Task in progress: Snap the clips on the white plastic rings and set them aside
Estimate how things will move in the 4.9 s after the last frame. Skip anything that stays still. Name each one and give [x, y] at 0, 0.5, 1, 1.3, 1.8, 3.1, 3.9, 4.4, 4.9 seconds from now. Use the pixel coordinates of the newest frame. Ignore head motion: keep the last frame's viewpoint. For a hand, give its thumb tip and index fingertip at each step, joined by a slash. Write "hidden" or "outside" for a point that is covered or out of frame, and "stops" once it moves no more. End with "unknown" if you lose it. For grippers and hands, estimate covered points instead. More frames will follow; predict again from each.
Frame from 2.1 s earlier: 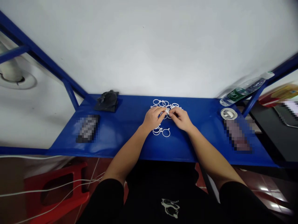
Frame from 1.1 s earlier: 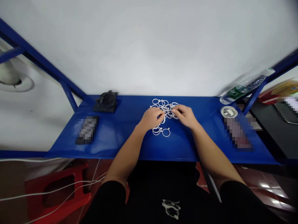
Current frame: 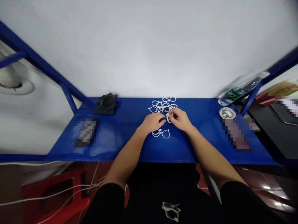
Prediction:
white plastic ring: [169, 118] [167, 117] [165, 119] [160, 121] [156, 125] hidden hidden hidden hidden
left hand: [165, 120]/[165, 119] [165, 115]/[166, 115] [165, 114]/[164, 117] [160, 115]/[159, 118] [161, 121]/[158, 123] [162, 116]/[161, 118] [166, 122]/[165, 123] stops
right hand: [169, 116]/[168, 116] [168, 115]/[167, 115] [166, 116]/[166, 118] [181, 106]/[179, 105] [182, 113]/[181, 113] [175, 111]/[173, 109] [175, 113]/[173, 113] [172, 110]/[172, 107] [174, 112]/[175, 111]

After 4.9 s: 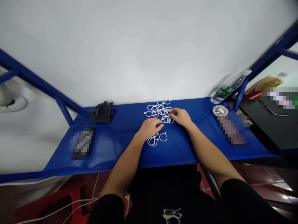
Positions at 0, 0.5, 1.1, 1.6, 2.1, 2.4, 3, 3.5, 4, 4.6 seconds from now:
white plastic ring: [171, 113] [158, 114] [157, 116] hidden hidden hidden hidden hidden hidden hidden
white plastic ring: [149, 114] [149, 114] [149, 114] [149, 114] [151, 115] [158, 116] [160, 117] [161, 119] [161, 121] hidden
left hand: [163, 125]/[162, 126] [161, 118]/[162, 118] [161, 119]/[159, 121] [147, 115]/[147, 111] [149, 115]/[148, 117] [155, 115]/[155, 114] [161, 118]/[161, 117] [159, 118]/[160, 117] [159, 118]/[159, 118] [159, 126]/[162, 127]
right hand: [169, 114]/[171, 114] [163, 116]/[163, 118] [162, 117]/[162, 119] [159, 124]/[159, 123] [162, 120]/[161, 120] [162, 118]/[161, 118] [163, 118]/[162, 120] [162, 119]/[162, 120] [161, 119]/[162, 121] [174, 112]/[173, 112]

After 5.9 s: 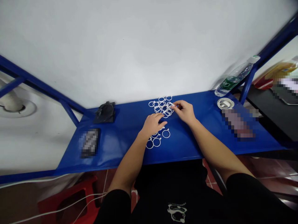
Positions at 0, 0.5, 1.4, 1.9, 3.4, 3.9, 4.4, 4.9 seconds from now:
white plastic ring: [170, 107] [164, 117] [160, 125] hidden hidden hidden hidden hidden
white plastic ring: hidden hidden hidden [171, 107] [163, 116] [156, 119] hidden hidden
left hand: [166, 122]/[165, 115] [164, 115]/[163, 114] [160, 119]/[161, 122] [166, 122]/[166, 123] [162, 115]/[163, 116] [152, 114]/[154, 113] [161, 121]/[160, 122] [163, 122]/[162, 120]
right hand: [171, 106]/[172, 105] [164, 114]/[162, 114] [170, 108]/[169, 107] [175, 108]/[170, 106] [164, 115]/[163, 116] [170, 107]/[170, 107] [170, 104]/[170, 97] [172, 105]/[170, 98]

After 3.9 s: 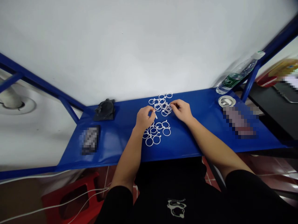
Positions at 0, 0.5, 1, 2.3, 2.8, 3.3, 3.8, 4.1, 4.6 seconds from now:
white plastic ring: hidden hidden hidden [176, 97] [170, 106] [165, 112] [163, 112] [163, 113] [163, 115]
left hand: [152, 111]/[154, 111] [161, 119]/[160, 119] [163, 120]/[162, 118] [169, 123]/[167, 118] [167, 118]/[166, 112] [162, 112]/[162, 110] [161, 112]/[162, 113] [162, 113]/[162, 114] [163, 114]/[163, 116]
right hand: [171, 105]/[170, 105] [170, 101]/[171, 95] [172, 102]/[171, 95] [174, 99]/[175, 94] [171, 101]/[169, 103] [164, 109]/[163, 109] [165, 111]/[162, 107] [164, 113]/[163, 114] [165, 113]/[165, 114]

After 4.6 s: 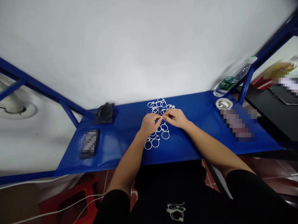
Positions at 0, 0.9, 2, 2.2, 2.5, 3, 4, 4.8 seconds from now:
white plastic ring: hidden [173, 111] [161, 113] [162, 113] [162, 115] [155, 118] hidden hidden
white plastic ring: hidden hidden hidden hidden hidden [173, 112] [163, 113] [162, 117]
left hand: [162, 117]/[161, 119] [167, 124]/[166, 124] [161, 116]/[161, 117] [161, 116]/[162, 117] [161, 116]/[162, 117] [156, 117]/[157, 117] [159, 114]/[160, 112] [161, 116]/[161, 117]
right hand: [164, 116]/[164, 117] [173, 113]/[172, 112] [164, 116]/[161, 116] [163, 116]/[160, 116] [164, 116]/[161, 117] [177, 104]/[176, 103] [165, 118]/[161, 110] [163, 115]/[161, 116]

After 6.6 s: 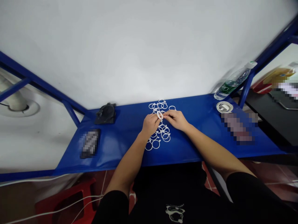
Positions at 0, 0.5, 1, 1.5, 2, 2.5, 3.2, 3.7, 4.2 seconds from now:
white plastic ring: hidden hidden [164, 115] [164, 114] [161, 113] [162, 116] [162, 116] [163, 122] hidden
white plastic ring: [172, 109] [172, 109] [172, 109] [172, 109] [172, 109] [172, 109] [172, 109] [172, 109] [161, 113]
left hand: [161, 118]/[163, 117] [162, 118]/[162, 120] [158, 116]/[156, 111] [163, 121]/[163, 119] [158, 116]/[157, 115] [159, 115]/[160, 115] [158, 115]/[159, 117] [163, 120]/[162, 124] [161, 117]/[162, 116]
right hand: [163, 116]/[161, 117] [164, 116]/[163, 118] [168, 114]/[167, 113] [166, 118]/[163, 117] [165, 116]/[162, 117] [163, 117]/[160, 115] [170, 110]/[168, 106] [176, 111]/[173, 107] [166, 113]/[165, 112]

